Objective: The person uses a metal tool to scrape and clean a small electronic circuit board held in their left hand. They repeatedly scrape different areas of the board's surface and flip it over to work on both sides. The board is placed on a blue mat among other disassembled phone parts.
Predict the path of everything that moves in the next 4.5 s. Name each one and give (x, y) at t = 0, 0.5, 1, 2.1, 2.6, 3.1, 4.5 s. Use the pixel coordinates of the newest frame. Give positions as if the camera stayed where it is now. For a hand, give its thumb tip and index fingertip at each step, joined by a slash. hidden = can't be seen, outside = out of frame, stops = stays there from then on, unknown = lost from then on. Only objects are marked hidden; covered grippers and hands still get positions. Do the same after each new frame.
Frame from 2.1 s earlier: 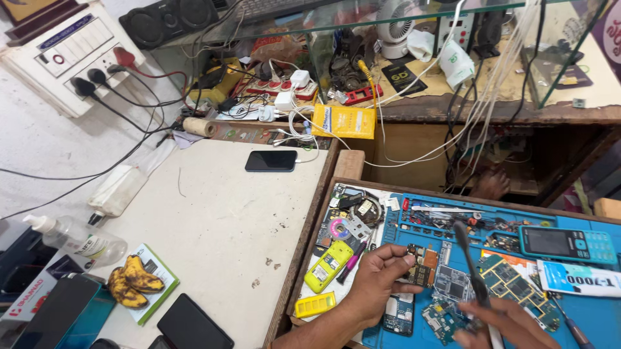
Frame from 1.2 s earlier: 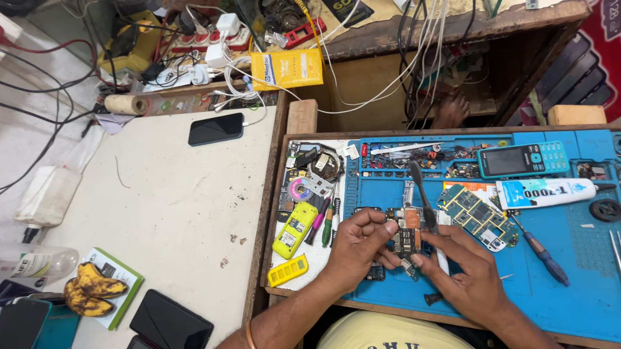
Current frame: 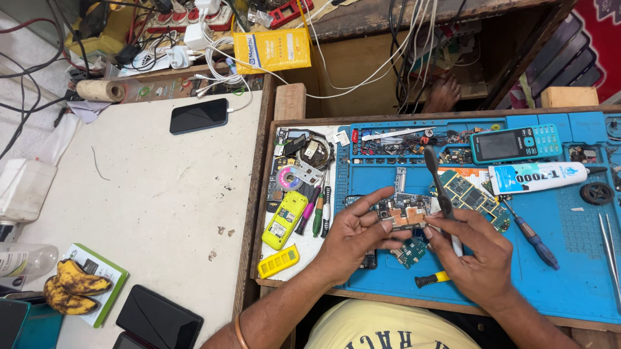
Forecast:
small circuit board with copper shielding: (403, 211) (378, 190) (379, 189) (381, 190) (373, 188) (378, 187) (365, 192)
black and white cleaning brush: (444, 203) (423, 209) (419, 215) (417, 211) (415, 214) (414, 215) (409, 217)
left hand: (389, 223)/(392, 189) (367, 200)/(364, 172) (368, 203)/(368, 176) (369, 194)/(371, 168) (364, 192)/(363, 163) (376, 207)/(367, 163) (357, 179)/(362, 170)
right hand: (429, 233)/(431, 215) (430, 239)/(432, 201) (425, 237)/(419, 205) (422, 233)/(420, 206) (420, 233)/(418, 207) (422, 236)/(420, 207) (417, 238)/(414, 209)

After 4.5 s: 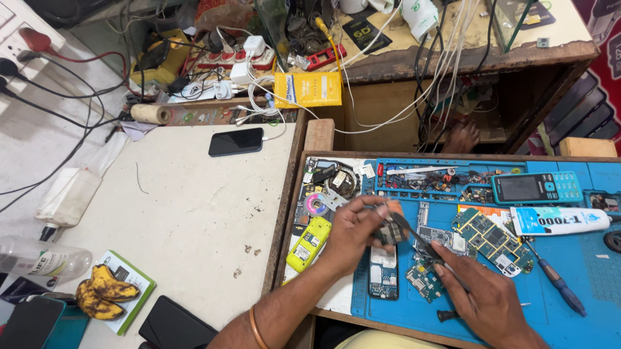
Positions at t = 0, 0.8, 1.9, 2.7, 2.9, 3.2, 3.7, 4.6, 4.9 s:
small circuit board with copper shielding: (390, 223) (392, 209) (391, 215) (391, 219) (391, 223) (392, 223) (386, 220) (391, 218) (387, 213)
left hand: (384, 209)/(388, 202) (382, 211)/(386, 188) (390, 220)/(392, 192) (378, 214)/(397, 194) (379, 216)/(398, 196) (379, 220)/(401, 199) (371, 218)/(393, 193) (389, 228)/(392, 192) (388, 226)/(389, 192)

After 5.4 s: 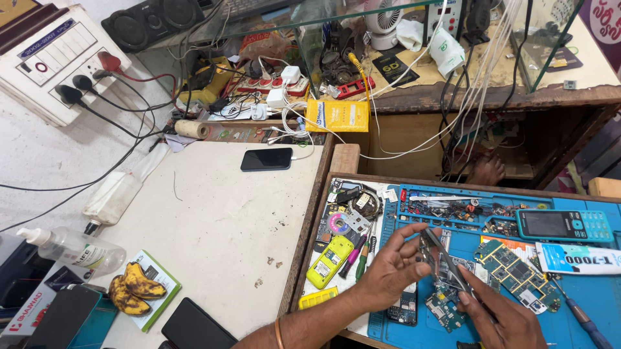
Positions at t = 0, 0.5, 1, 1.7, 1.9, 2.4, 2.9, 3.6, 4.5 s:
small circuit board with copper shielding: (428, 252) (421, 248) (417, 246) (418, 246) (422, 249) (392, 230) (419, 252) (417, 244) (421, 241)
left hand: (422, 263)/(423, 223) (415, 256)/(421, 219) (410, 252)/(419, 218) (417, 258)/(418, 217) (418, 256)/(421, 219) (367, 211)/(414, 212) (402, 238)/(433, 227) (418, 255)/(419, 221) (434, 271)/(415, 213)

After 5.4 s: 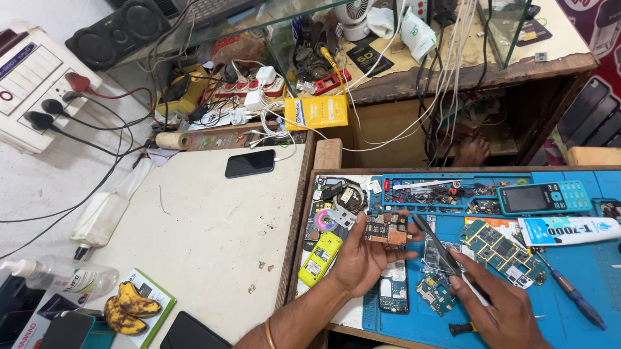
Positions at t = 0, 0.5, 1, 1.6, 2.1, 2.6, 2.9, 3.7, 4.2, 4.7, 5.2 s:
small circuit board with copper shielding: (386, 229) (385, 229) (419, 260) (437, 268) (431, 272) (429, 269) (432, 272) (437, 278) (439, 280) (436, 256) (394, 215)
black and white cleaning brush: (448, 259) (448, 258) (458, 250) (454, 251) (458, 248) (458, 245) (458, 247) (461, 243) (463, 242) (475, 230) (465, 247)
left hand: (358, 211)/(406, 214) (358, 212)/(404, 215) (432, 288)/(418, 232) (445, 297)/(433, 245) (431, 282)/(425, 231) (427, 278)/(422, 265) (430, 282)/(426, 268) (434, 286)/(424, 277) (436, 291)/(431, 279) (419, 255)/(423, 249) (388, 219)/(391, 216)
right hand: (456, 284)/(457, 254) (457, 286)/(458, 256) (454, 284)/(448, 268) (454, 282)/(451, 276) (456, 282)/(458, 277) (459, 280)/(459, 274) (463, 284)/(459, 275) (465, 283)/(464, 275) (467, 283)/(465, 274) (476, 274)/(470, 257) (473, 276)/(474, 246)

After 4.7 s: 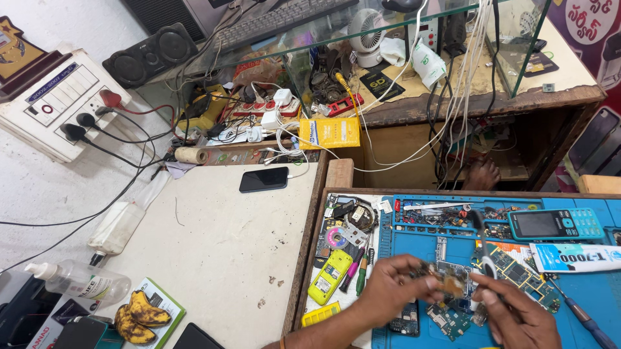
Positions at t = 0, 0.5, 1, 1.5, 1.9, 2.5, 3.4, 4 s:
small circuit board with copper shielding: (446, 280) (405, 238) (410, 239) (424, 252) (426, 255) (421, 250) (427, 259) (405, 259)
black and white cleaning brush: (485, 257) (475, 273) (465, 277) (452, 279) (451, 282) (444, 289) (447, 286) (457, 282)
left hand: (430, 279)/(434, 273) (399, 241)/(402, 238) (398, 242)/(404, 238) (412, 256)/(419, 246) (413, 259)/(420, 247) (411, 258)/(415, 245) (414, 266)/(419, 252) (409, 259)/(410, 249)
right hand: (487, 302)/(480, 284) (483, 304)/(484, 273) (476, 301)/(473, 276) (461, 304)/(458, 279) (459, 306)/(456, 279) (456, 314)/(450, 286) (459, 312)/(454, 283) (467, 308)/(464, 279)

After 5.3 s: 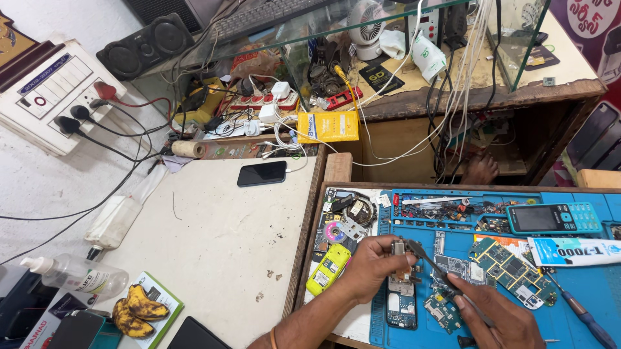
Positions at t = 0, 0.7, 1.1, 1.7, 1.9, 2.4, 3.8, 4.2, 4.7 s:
left hand: (413, 261)/(414, 255) (420, 276)/(428, 258) (419, 276)/(425, 260) (412, 268)/(418, 256) (415, 272)/(420, 261) (409, 263)/(416, 248) (414, 259)/(415, 245) (413, 258)/(416, 244) (404, 245)/(407, 236)

